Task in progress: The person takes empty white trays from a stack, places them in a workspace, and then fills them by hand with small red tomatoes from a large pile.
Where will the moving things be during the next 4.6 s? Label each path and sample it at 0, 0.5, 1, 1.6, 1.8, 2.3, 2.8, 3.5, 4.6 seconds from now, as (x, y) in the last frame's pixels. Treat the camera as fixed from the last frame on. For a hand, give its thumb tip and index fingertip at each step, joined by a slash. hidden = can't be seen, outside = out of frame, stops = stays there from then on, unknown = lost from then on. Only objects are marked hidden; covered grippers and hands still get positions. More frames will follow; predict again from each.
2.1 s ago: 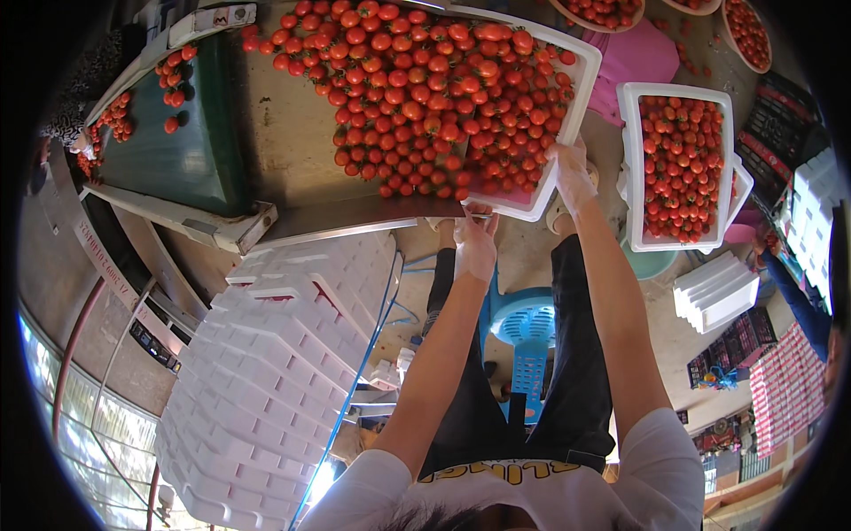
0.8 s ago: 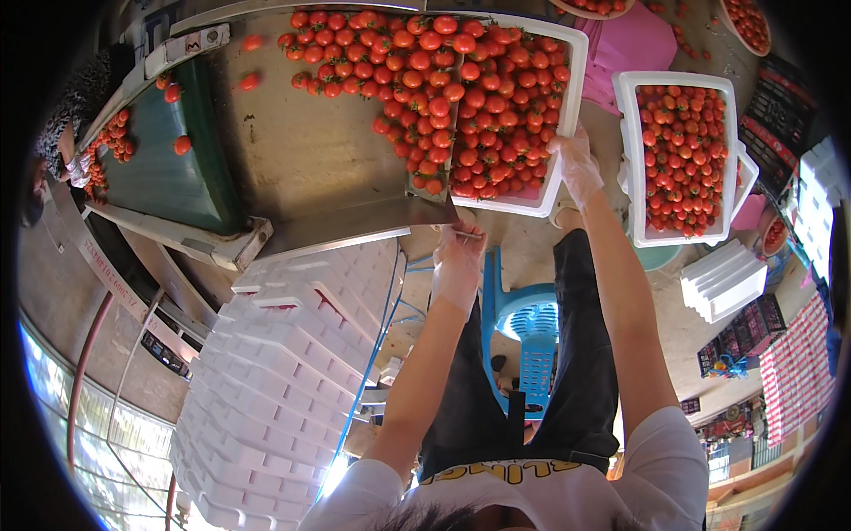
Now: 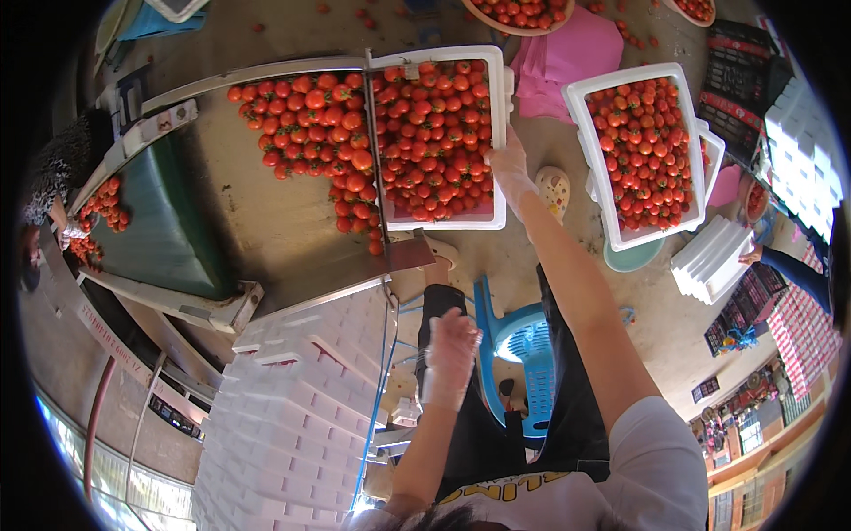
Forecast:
white foam tray: (436, 139) (447, 144) (435, 152) (435, 152) (435, 152) (437, 152) (446, 176) (505, 218) (761, 312)
blue plastic stool: (523, 348) (530, 345) (544, 330) hidden hidden hidden hidden hidden hidden
left hand: (435, 321)/(456, 310) (521, 314)/(511, 302) (537, 322)/(534, 304) (509, 262)/(503, 260) (504, 243)/(502, 227) (440, 283)/(440, 268) (407, 271)/(407, 246) (437, 198)/(454, 179) (717, 147)/(674, 68)
right hand: (490, 153)/(499, 126) (505, 200)/(507, 171) (466, 205)/(454, 194) (466, 68)/(469, 51) (504, 18)/(511, 2) (488, 125)/(495, 118) (490, 159)/(492, 152) (534, 205)/(537, 197) (723, 136)/(723, 122)

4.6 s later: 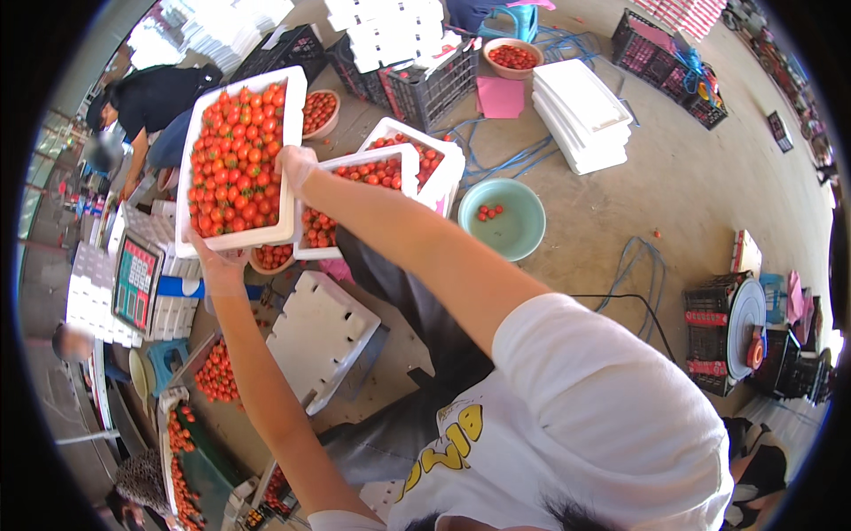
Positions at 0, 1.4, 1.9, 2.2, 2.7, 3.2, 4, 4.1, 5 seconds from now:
white foam tray: (241, 162) (595, 112) (580, 108) (580, 121) stops
white foam tray: hidden hidden hidden hidden hidden hidden outside (184, 519) (325, 375)
left hand: (190, 230)/(211, 220) (248, 394)/(253, 387) (272, 408)/(276, 402) (290, 487)/(291, 478) unknown
right hand: (280, 163)/(278, 160) (592, 135)/(588, 136) (553, 120)/(561, 115) (381, 121)/(372, 126) (231, 491)/(233, 488) unknown

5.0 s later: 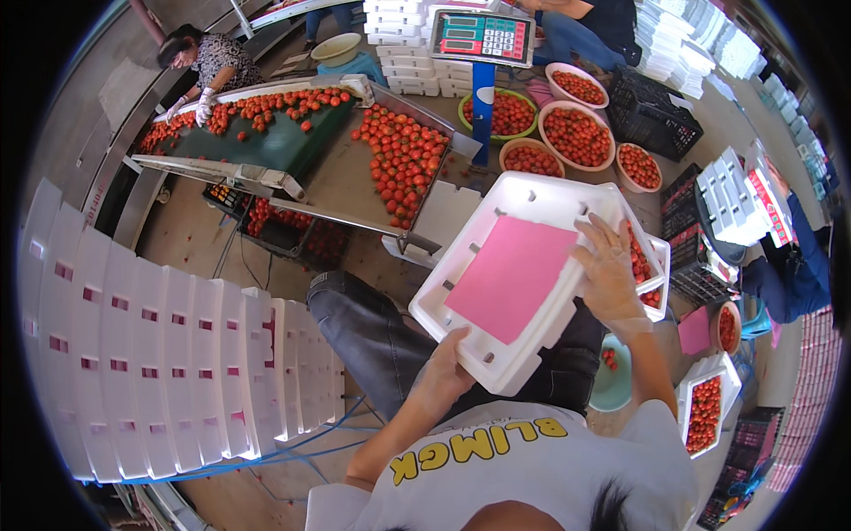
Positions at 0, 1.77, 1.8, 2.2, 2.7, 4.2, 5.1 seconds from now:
white foam tray: (512, 276) (466, 219) (466, 219) (469, 221) (469, 220) (479, 222) (471, 218)
metal chute gate with handle: (431, 186) (436, 196) (437, 197) (442, 202) (434, 202) (432, 207) (433, 180)
left hand: (469, 330)/(481, 321) (435, 262)/(440, 269) (440, 267)/(446, 273) (445, 272)/(452, 276) (441, 273)/(451, 278) (445, 276)/(450, 281) (381, 240)/(398, 235)
right hand: (592, 267)/(575, 252) (496, 238)/(504, 224) (495, 238)/(503, 224) (491, 238)/(503, 223) (487, 240)/(498, 222) (498, 248)/(507, 227) (499, 247)/(505, 229)

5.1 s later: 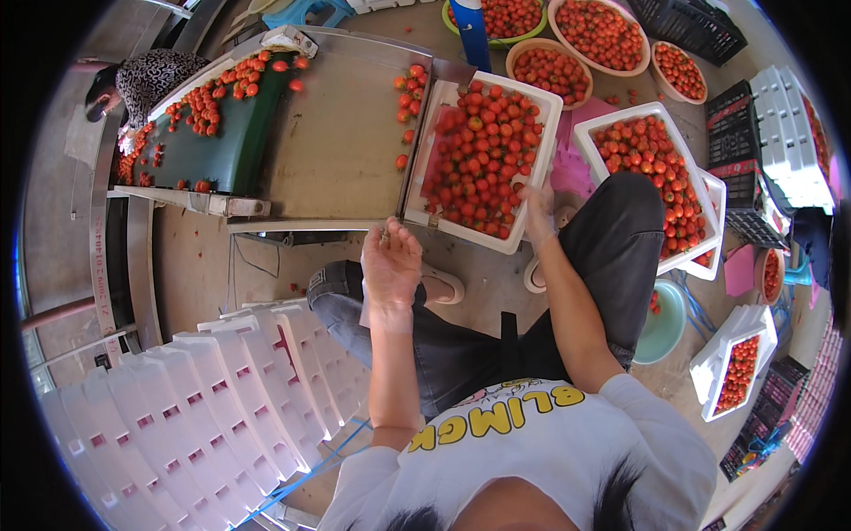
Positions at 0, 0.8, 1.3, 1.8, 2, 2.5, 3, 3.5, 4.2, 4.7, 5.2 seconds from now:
white foam tray: (484, 157) (476, 169) (460, 174) stops
metal chute gate with handle: (418, 139) (405, 153) stops
handful of red tomatoes: hidden hidden hidden hidden hidden hidden (380, 107) (385, 116) (391, 120) (431, 118) (459, 147)
left hand: (369, 230)/(387, 222) (423, 260)/(445, 257) (524, 239)/(532, 218) (644, 430)/(654, 409) (650, 414)/(660, 392) (513, 227)/(521, 211) (385, 115)/(359, 118) (359, 108)/(380, 105) (363, 110)/(384, 92) (400, 102)/(421, 92) (430, 119)/(436, 127)
right hand: (523, 194)/(530, 166) (515, 190)/(529, 181) (481, 131)/(487, 121) (352, 329)/(331, 275) (329, 393)/(281, 355) (498, 134)/(490, 120) (375, 91)/(379, 72) (364, 108)/(372, 86) (380, 109)/(381, 105) (413, 86)/(417, 86) (474, 132)/(475, 132)

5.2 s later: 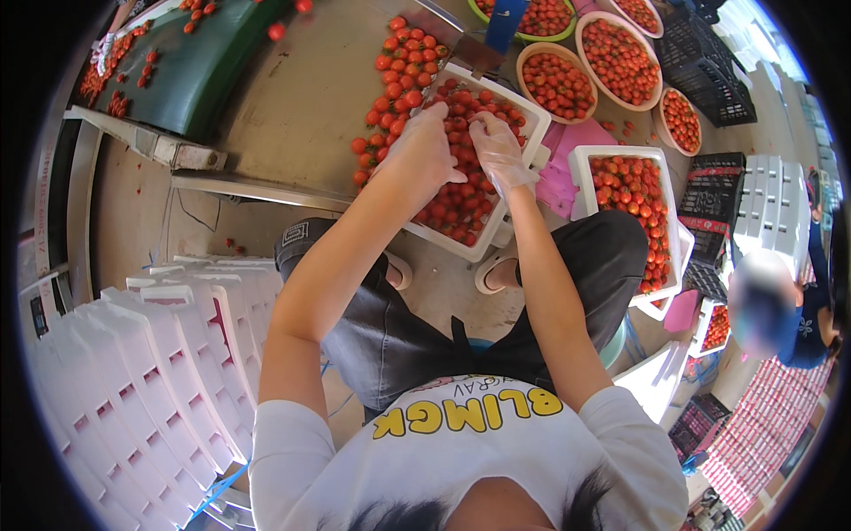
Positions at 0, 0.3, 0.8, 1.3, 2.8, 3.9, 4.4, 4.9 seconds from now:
handful of red tomatoes: hidden hidden hidden (399, 52) (387, 64) (469, 110) hidden hidden
left hand: (442, 98)/(440, 107) (337, 60)/(366, 57) (299, 66)/(328, 58) (304, 67)/(331, 61) (369, 65)/(398, 55) (416, 80)/(447, 88) (288, 66)/(322, 57) (297, 59)/(328, 50)
right hand: (476, 122)/(475, 122) (475, 115)/(480, 106) (438, 148)/(446, 119) (437, 119)/(454, 92) (370, 60)/(385, 47) (493, 77)/(482, 81) (375, 49)/(392, 46) (485, 69)/(479, 73)

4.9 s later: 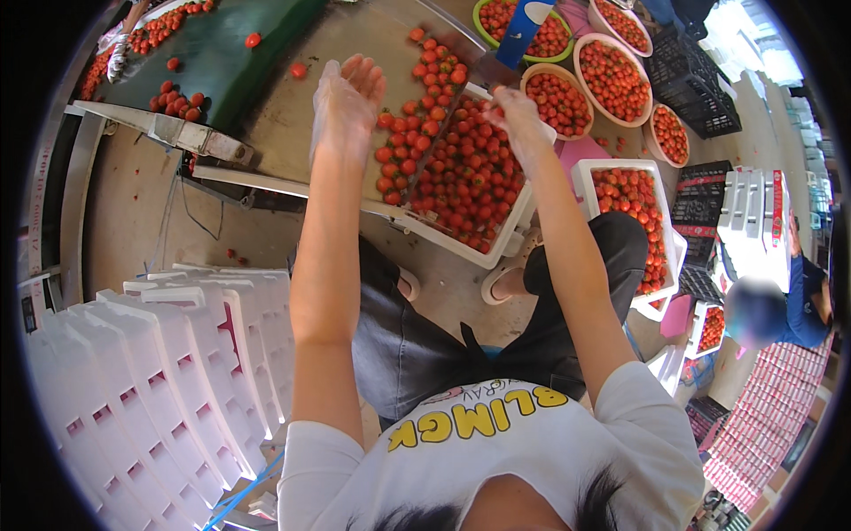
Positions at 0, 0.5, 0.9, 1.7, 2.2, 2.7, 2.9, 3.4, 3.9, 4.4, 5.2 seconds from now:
white foam tray: (476, 175) (476, 175) (476, 175) (466, 172) (464, 168) (465, 169) (464, 178) (519, 186) (673, 154) (711, 314) (596, 336)
left hand: (331, 65)/(359, 59) (340, 62)/(365, 60) (340, 64)/(366, 63) (315, 76)/(338, 74) (474, 260)/(472, 254) (423, 207)/(431, 197) (421, 217)/(427, 207) (462, 209)/(471, 197) (615, 115)/(610, 111) (714, 240)/(697, 202) (571, 201)/(555, 162)
right hand: (500, 88)/(493, 92) (513, 125)/(507, 126) (407, 132)/(418, 113) (497, 217)/(509, 215) (496, 219)/(502, 218) (490, 223)/(493, 218) (489, 237)/(503, 223) (519, 243)/(532, 234) (636, 203)/(640, 203) (678, 359)/(678, 357) (582, 370)/(581, 359)

